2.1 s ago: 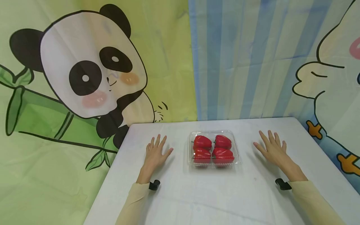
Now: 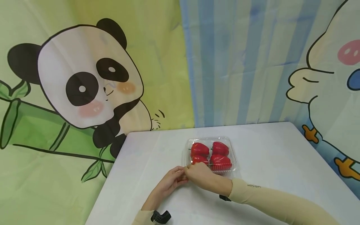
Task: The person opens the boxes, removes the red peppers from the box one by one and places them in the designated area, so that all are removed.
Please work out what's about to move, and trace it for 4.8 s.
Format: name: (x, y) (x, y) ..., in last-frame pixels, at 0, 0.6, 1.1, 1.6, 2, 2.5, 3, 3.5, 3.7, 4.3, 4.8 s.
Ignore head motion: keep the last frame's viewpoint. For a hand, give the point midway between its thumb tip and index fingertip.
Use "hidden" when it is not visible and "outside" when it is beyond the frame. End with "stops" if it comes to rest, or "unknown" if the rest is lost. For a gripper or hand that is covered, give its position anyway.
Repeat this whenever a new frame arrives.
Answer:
left hand: (185, 172) (185, 173) (185, 173) (185, 172) (184, 168) (184, 156) (185, 148) (186, 146) (186, 146) (188, 150) (188, 157)
right hand: (187, 177) (186, 174) (186, 173) (185, 172) (188, 171) (214, 169) (234, 162) (232, 138) (229, 125) (228, 124) (228, 135)

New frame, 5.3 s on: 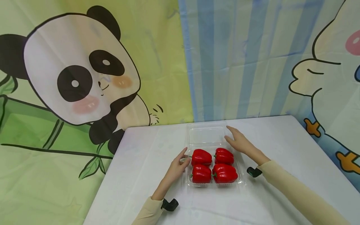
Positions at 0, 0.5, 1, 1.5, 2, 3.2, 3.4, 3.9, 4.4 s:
red bell pepper: (201, 157) (201, 157) (201, 157) (200, 160) (200, 161) (205, 152) (209, 150) (221, 143) (237, 136)
right hand: (224, 133) (204, 157) (200, 161) (199, 161) (199, 159) (203, 154) (206, 151) (219, 143) (236, 138)

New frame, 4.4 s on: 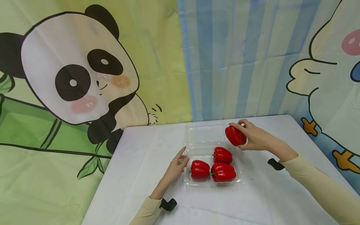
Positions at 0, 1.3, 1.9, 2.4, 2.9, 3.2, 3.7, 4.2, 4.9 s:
right hand: (235, 137) (238, 141) (238, 140) (237, 138) (227, 135) (220, 138) (207, 152) (200, 169) (198, 173)

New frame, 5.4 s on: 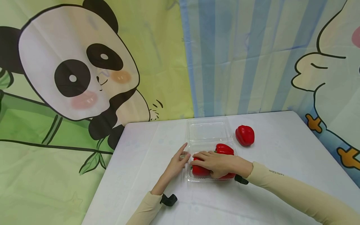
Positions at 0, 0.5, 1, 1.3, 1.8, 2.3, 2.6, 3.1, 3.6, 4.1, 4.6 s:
red bell pepper: (201, 167) (201, 167) (201, 165) (201, 163) (207, 158) (214, 151) (222, 147) (238, 141) (253, 136) (264, 133) (262, 134)
right hand: (200, 172) (200, 171) (199, 169) (199, 167) (205, 163) (214, 156) (221, 152) (237, 143) (252, 139) (263, 134) (261, 136)

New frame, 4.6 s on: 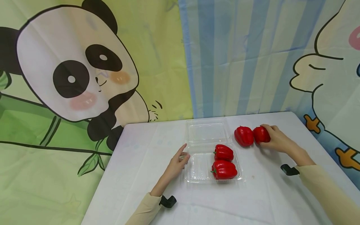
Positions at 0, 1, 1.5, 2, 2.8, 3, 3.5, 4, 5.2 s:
red bell pepper: (224, 170) (224, 170) (224, 170) (224, 170) (224, 170) (224, 170) (224, 170) (223, 171) (215, 170)
right hand: (260, 136) (257, 136) (256, 135) (246, 136) (225, 165) (225, 168) (224, 170) (224, 177) (216, 176)

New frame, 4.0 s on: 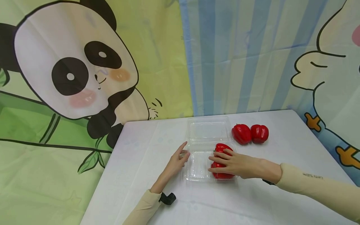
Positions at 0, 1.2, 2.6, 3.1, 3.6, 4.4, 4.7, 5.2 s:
red bell pepper: (223, 169) (215, 169) (211, 163) (226, 154) (252, 153) (248, 154) stops
right hand: (223, 175) (215, 175) (211, 168) (227, 161) (251, 157) (245, 156) (243, 155) (243, 152)

